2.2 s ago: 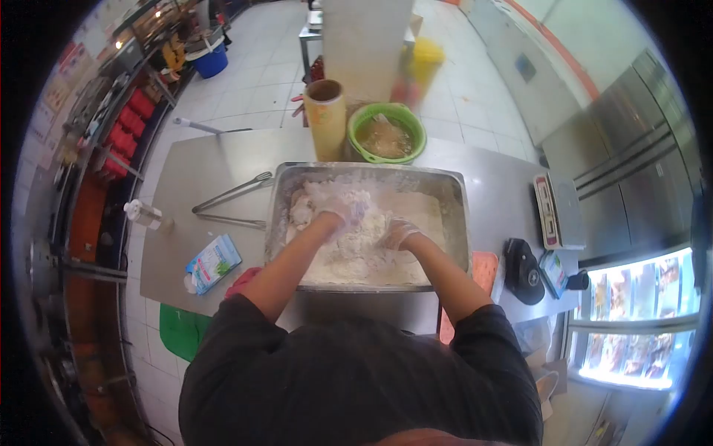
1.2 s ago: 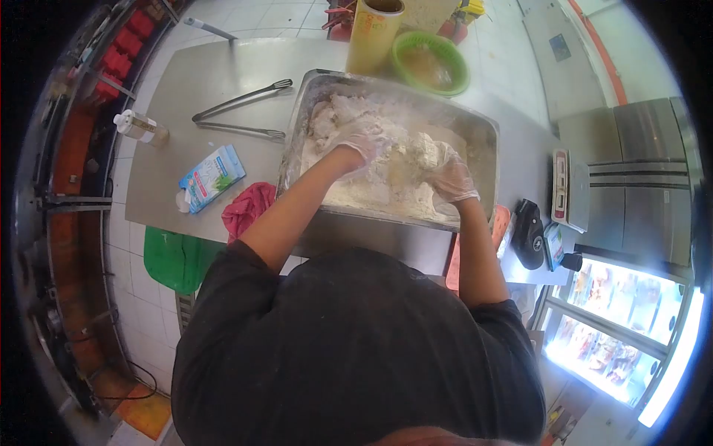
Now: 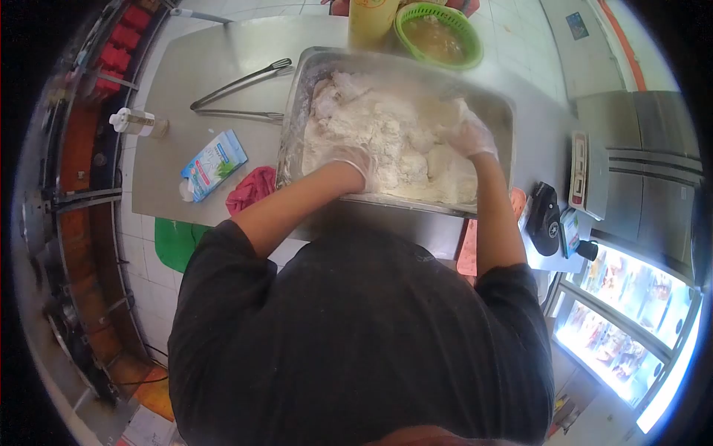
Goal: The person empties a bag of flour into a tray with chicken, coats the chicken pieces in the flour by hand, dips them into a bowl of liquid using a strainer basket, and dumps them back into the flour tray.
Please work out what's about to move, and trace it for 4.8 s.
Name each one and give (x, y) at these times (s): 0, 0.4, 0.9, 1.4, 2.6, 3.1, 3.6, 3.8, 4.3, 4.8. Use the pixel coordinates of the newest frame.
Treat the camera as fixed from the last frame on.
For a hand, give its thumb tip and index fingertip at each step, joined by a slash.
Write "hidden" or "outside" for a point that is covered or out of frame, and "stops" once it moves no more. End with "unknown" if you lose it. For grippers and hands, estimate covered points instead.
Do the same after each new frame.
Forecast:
flour-coated chicken piece: (448, 118) (459, 143) (444, 112) (426, 115) (448, 119) (452, 120) (452, 120) (453, 117) (425, 109) (456, 43)
flour-coated chicken piece: hidden (347, 158) (366, 105) (381, 100) (352, 108) (352, 108) (347, 108) (357, 103) (390, 99) (348, 101)
left hand: (368, 178)/(361, 166) (344, 162)/(337, 158) (385, 115)/(392, 112) (387, 109)/(388, 102) (349, 121)/(350, 118) (348, 123)/(347, 122) (360, 118)/(359, 113) (368, 107)/(364, 102) (400, 109)/(396, 107) (354, 107)/(349, 93)
right hand: (443, 128)/(461, 104) (449, 132)/(458, 129) (437, 104)/(439, 99) (415, 116)/(419, 107) (444, 130)/(447, 124) (450, 110)/(459, 110) (457, 118)/(463, 115) (455, 114)/(465, 115) (418, 110)/(425, 113) (458, 39)/(459, 36)

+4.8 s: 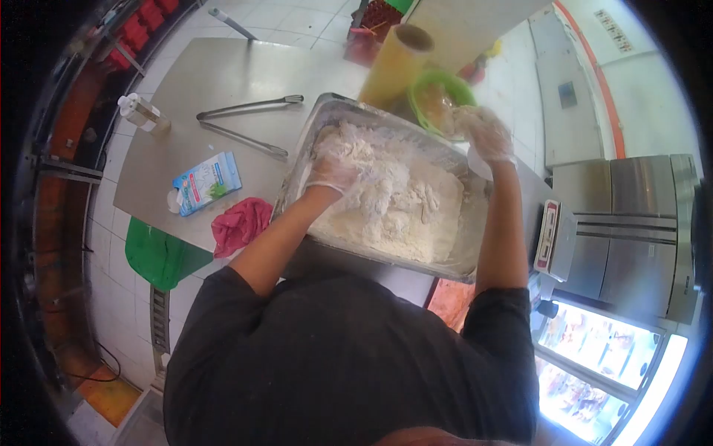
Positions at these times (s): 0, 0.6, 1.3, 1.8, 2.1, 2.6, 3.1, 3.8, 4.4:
flour-coated chicken piece: (463, 120) (459, 104) hidden hidden hidden hidden hidden hidden hidden
flour-coated chicken piece: (352, 154) (350, 158) (466, 108) hidden hidden hidden hidden hidden hidden
flour-coated chicken piece: (423, 198) (423, 198) (423, 198) (423, 198) (423, 190) (436, 177) (409, 200) (419, 181) (425, 182)
flour-coated chicken piece: hidden hidden hidden hidden hidden (383, 173) (363, 186) (383, 155) (389, 164)
left hand: (357, 161)/(354, 147) (358, 159)/(357, 140) (472, 121)/(465, 109) (451, 147)/(450, 142) (395, 173)/(391, 167) (383, 189)/(383, 170) (367, 180)/(367, 189) (386, 179)/(390, 172) (392, 179)/(391, 170)
right hand: (467, 118)/(467, 114) (458, 97)/(460, 94) (449, 248)/(460, 241) (444, 242)/(456, 235) (428, 196)/(438, 192) (429, 187)/(428, 176) (403, 203)/(415, 188) (409, 188)/(420, 180) (413, 191)/(419, 181)

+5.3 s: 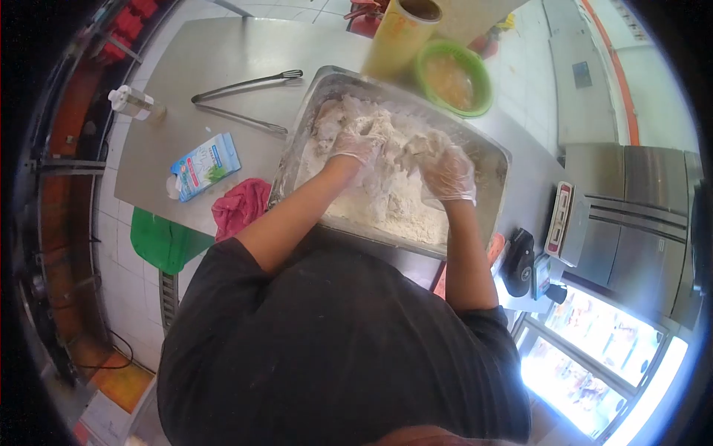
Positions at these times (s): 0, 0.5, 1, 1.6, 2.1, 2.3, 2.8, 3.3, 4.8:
flour-coated chicken piece: (423, 148) (466, 101) (458, 85) hidden hidden hidden hidden hidden hidden
flour-coated chicken piece: (370, 126) (361, 127) (362, 130) (451, 91) (469, 97) hidden hidden hidden hidden
left hand: (386, 129)/(384, 126) (371, 129)/(366, 126) (361, 131)/(370, 128) (459, 99)/(453, 87) (492, 66)/(483, 59) (487, 108)/(481, 94) (347, 148)/(339, 128) (361, 118)/(352, 108) (377, 129)/(382, 131)
right hand: (420, 152)/(431, 139) (467, 100)/(473, 94) (467, 86)/(480, 82) (456, 223)/(472, 212) (465, 232)/(479, 226) (462, 230)/(475, 225) (432, 168)/(446, 160) (384, 160)/(390, 158) (441, 171)/(451, 171)

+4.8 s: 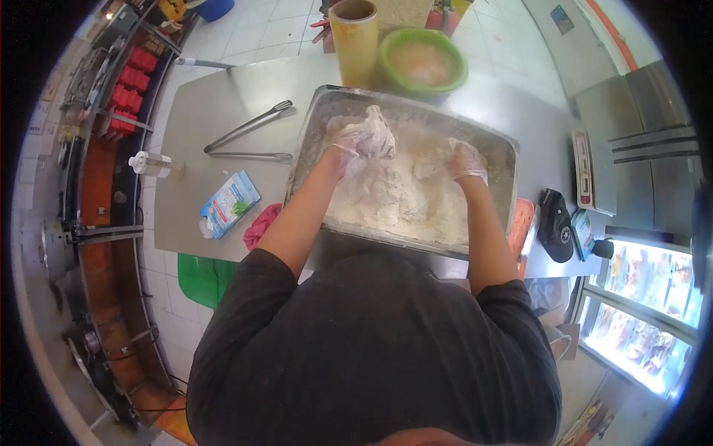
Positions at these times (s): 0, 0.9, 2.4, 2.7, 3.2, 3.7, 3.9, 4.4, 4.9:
flour-coated chicken piece: (377, 134) (390, 132) (399, 136) (403, 141) (404, 151) (418, 156) (411, 154) (383, 153) (382, 152)
flour-coated chicken piece: hidden hidden (454, 162) (439, 158) (452, 160) (451, 156) (437, 150) (419, 66) (413, 57)
left hand: (366, 130)/(372, 131) (390, 142)/(393, 136) (408, 146)/(410, 147) (400, 158)/(404, 149) (418, 159)/(417, 148) (423, 171)/(413, 163) (417, 158)/(410, 149) (389, 160)/(379, 152) (383, 163)/(378, 154)
right hand: (440, 151)/(452, 148) (394, 137)/(395, 133) (442, 171)/(454, 165) (428, 177)/(425, 157) (446, 156)/(445, 152) (443, 160)/(448, 162) (433, 152)/(438, 154) (422, 54)/(427, 58) (418, 62)/(423, 45)

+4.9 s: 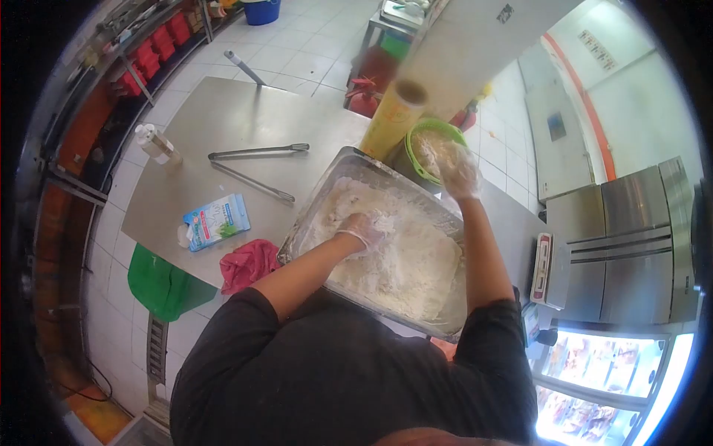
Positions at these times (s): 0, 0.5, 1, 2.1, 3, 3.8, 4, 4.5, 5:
flour-coated chicken piece: (380, 224) (455, 167) (441, 153) hidden hidden hidden hidden hidden hidden
left hand: (379, 235)/(375, 225) (462, 175)/(452, 169) (456, 140)/(453, 133) (434, 164)/(429, 157) (366, 234)/(369, 218) (357, 220)/(353, 211) (350, 214)/(337, 198) (364, 216)/(356, 220) (350, 254)/(338, 236)
right hand: (444, 159)/(453, 146) (439, 301)/(453, 286) (455, 306)/(466, 294) (456, 305)/(465, 294) (425, 278)/(437, 258) (370, 234)/(379, 222) (391, 243)/(391, 232) (363, 243)/(363, 238) (377, 290)/(389, 265)

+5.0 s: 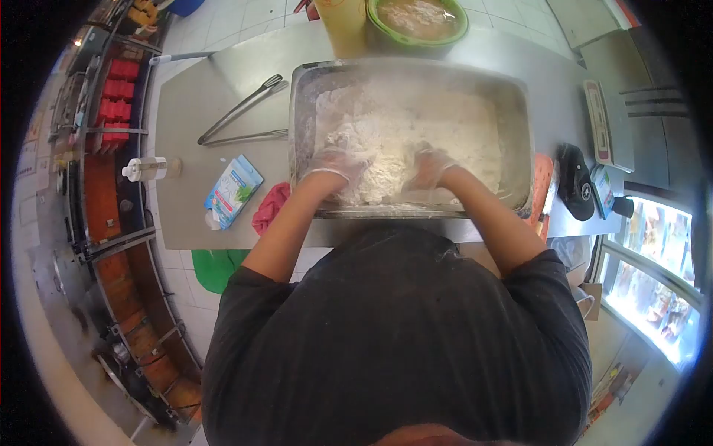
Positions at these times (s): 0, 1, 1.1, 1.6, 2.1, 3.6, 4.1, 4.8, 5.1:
green plastic strainer basket: (418, 17) (418, 17) (418, 17) (418, 17) (418, 17) (418, 17) (419, 8) outside outside
left hand: (364, 159)/(346, 145) (343, 110)/(366, 104) (357, 106)/(377, 105) (385, 107)/(410, 117) (384, 114)/(399, 120) (363, 123)/(383, 132) (366, 124)/(384, 131) (370, 127)/(386, 135) (374, 131)/(387, 139)
right hand: (405, 188)/(413, 155) (346, 122)/(347, 119) (371, 112)/(357, 114) (395, 106)/(382, 115) (381, 98)/(385, 90) (395, 17)/(381, 23) (420, 15)/(413, 10) (427, 25)/(427, 28) (428, 22)/(431, 15)

